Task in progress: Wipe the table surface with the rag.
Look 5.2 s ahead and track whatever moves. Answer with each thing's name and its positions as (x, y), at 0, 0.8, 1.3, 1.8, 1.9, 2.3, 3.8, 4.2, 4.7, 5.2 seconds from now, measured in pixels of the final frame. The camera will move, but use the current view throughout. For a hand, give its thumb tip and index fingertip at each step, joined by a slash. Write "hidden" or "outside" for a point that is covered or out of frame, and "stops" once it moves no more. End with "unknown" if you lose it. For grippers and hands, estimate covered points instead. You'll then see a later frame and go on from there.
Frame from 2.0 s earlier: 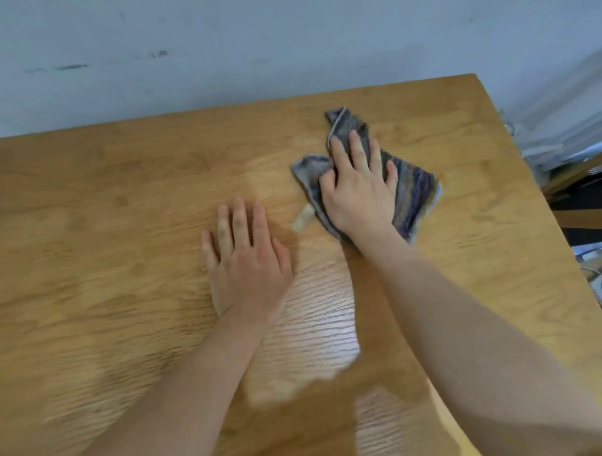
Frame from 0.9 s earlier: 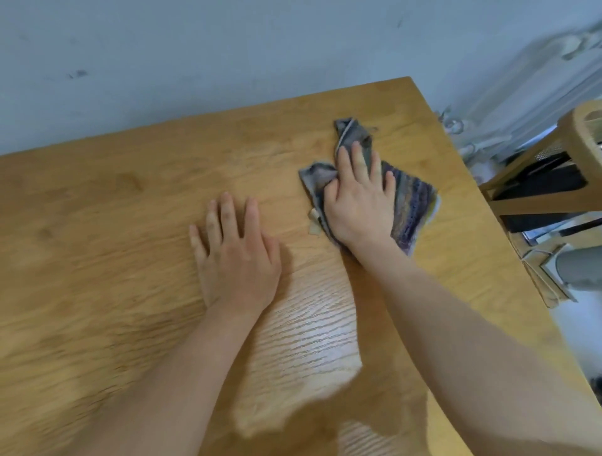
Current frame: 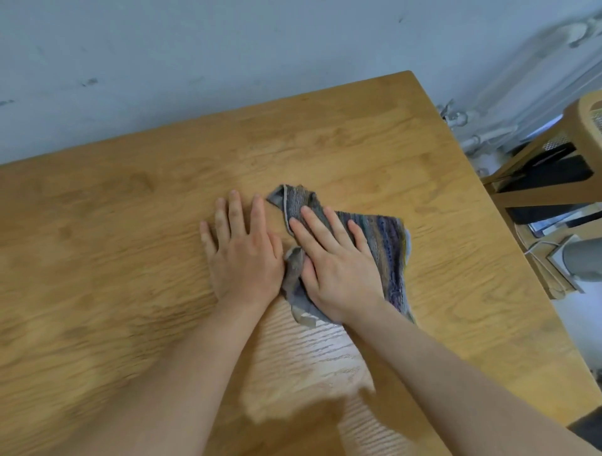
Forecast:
striped gray rag: (346, 254) (299, 131) (307, 143) (324, 188) (338, 212) (379, 192) (380, 108) (419, 138) (412, 118) (461, 202)
left hand: (269, 231)/(256, 200) (261, 203)/(251, 180) (262, 204)/(247, 177) (263, 205)/(246, 177) (263, 204)/(247, 176) (286, 199)/(267, 172) (327, 193)/(322, 163) (328, 198)/(322, 168) (372, 187)/(359, 156) (371, 194)/(361, 160)
right hand: (307, 255)/(298, 220) (261, 127)/(263, 99) (269, 139)/(274, 105) (285, 191)/(280, 157) (297, 222)/(286, 189) (343, 193)/(340, 161) (348, 91)/(353, 71) (388, 131)/(404, 106) (386, 101)/(395, 79) (439, 185)/(458, 160)

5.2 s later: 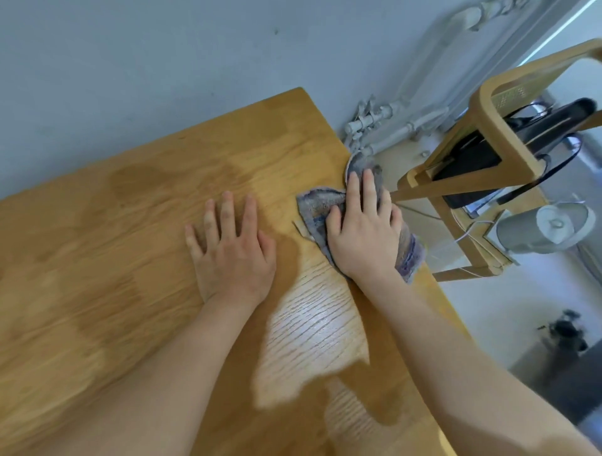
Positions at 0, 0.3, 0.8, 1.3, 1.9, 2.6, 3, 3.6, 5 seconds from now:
striped gray rag: (361, 222) (350, 210) (319, 232) (173, 258) (138, 201) (199, 170) (297, 132) (319, 146) (461, 352)
left hand: (261, 232)/(247, 195) (258, 228)/(244, 194) (249, 232)/(252, 208) (115, 309)/(102, 275) (110, 271)/(102, 267) (129, 251)/(115, 219) (282, 230)/(268, 194) (284, 230)/(269, 195) (419, 358)/(412, 312)
right hand: (336, 208)/(354, 177) (313, 209)/(315, 175) (278, 237)/(276, 201) (123, 277)/(111, 238) (89, 209)/(76, 183) (155, 172)/(151, 136) (288, 116)/(309, 98) (320, 112)/(323, 134) (464, 328)/(464, 344)

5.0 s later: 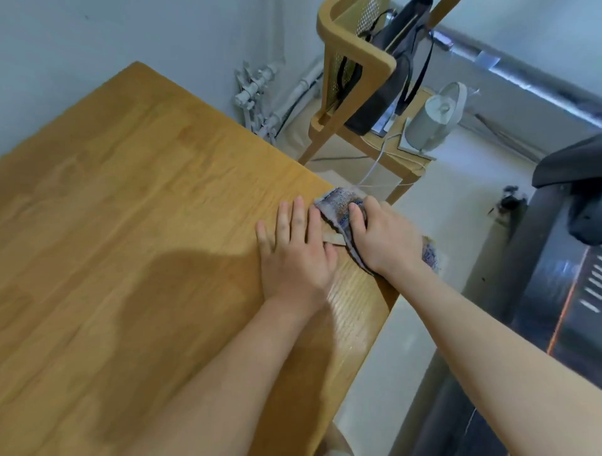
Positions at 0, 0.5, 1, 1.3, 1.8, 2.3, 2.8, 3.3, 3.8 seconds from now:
striped gray rag: (362, 226) (393, 247) (373, 243) (377, 256) (390, 240) (348, 337) (379, 268) (317, 397) outside
left hand: (324, 243)/(308, 211) (321, 244)/(308, 211) (301, 240)/(309, 209) (316, 238)/(319, 214) (319, 241)/(322, 216) (322, 288)/(320, 251) (302, 346)/(304, 301) outside/(238, 400) outside/(232, 404)
right hand: (353, 203)/(365, 219) (410, 233)/(405, 242) (351, 227)/(359, 209) (333, 258)/(339, 221) (404, 214)/(397, 240) (361, 322)/(351, 323) (399, 255)/(400, 258) (311, 391)/(344, 377) outside

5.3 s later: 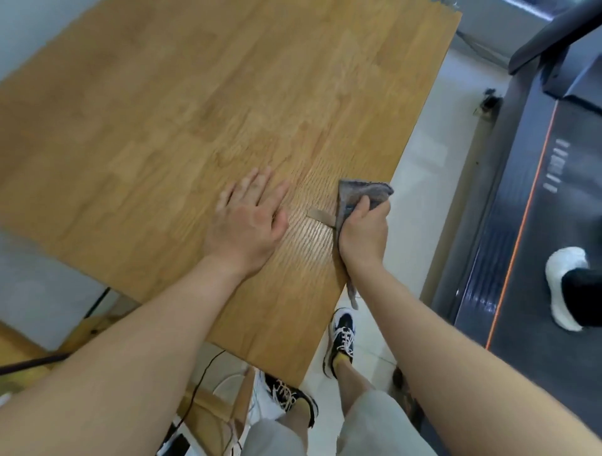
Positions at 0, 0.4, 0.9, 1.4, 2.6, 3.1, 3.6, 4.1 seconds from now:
striped gray rag: (356, 212) (309, 309) (279, 367) (248, 319) (30, 208) outside (84, 85) (87, 81)
left hand: (284, 209)/(285, 179) (279, 207)/(275, 188) (220, 280)/(233, 285) (260, 326)/(202, 333) (42, 213)/(20, 239) outside (104, 80)/(82, 57) (42, 136)/(25, 125)
right hand: (367, 199)/(371, 201) (289, 334)/(319, 293) (268, 316)/(259, 303) (246, 234)/(226, 221) (164, 200)/(157, 181) (75, 149)/(68, 123) (97, 141)/(98, 125) (70, 126)/(46, 116)

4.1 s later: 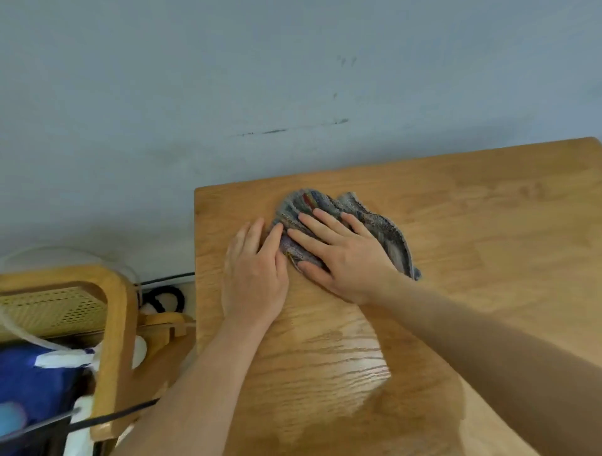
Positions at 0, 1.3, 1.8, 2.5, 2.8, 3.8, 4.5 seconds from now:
striped gray rag: (342, 233) (343, 201) (319, 200) (411, 185) (514, 172) (485, 181) (550, 176)
left hand: (277, 248)/(276, 224) (277, 245)/(262, 217) (306, 237)/(282, 214) (409, 216)/(386, 193) (413, 217)/(388, 194) (403, 221)/(385, 198) (402, 223)/(383, 199)
right hand: (300, 258)/(293, 228) (305, 177)/(310, 179) (281, 179)/(279, 175) (376, 156)/(373, 165) (473, 137)/(477, 156) (451, 161)/(442, 151) (517, 148)/(508, 146)

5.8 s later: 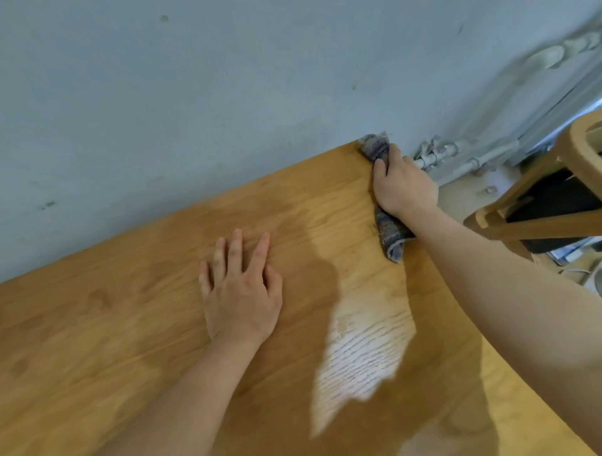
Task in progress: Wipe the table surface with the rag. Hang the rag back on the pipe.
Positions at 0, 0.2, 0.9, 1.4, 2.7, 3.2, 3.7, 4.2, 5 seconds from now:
striped gray rag: (389, 196) (411, 233) (451, 410) outside outside outside outside outside hidden
left hand: (269, 266)/(263, 235) (269, 268)/(264, 237) (294, 422)/(304, 370) outside outside outside outside/(576, 449) outside unknown
right hand: (382, 157)/(391, 151) (389, 201)/(400, 175) (406, 373)/(422, 329) outside outside outside outside outside unknown

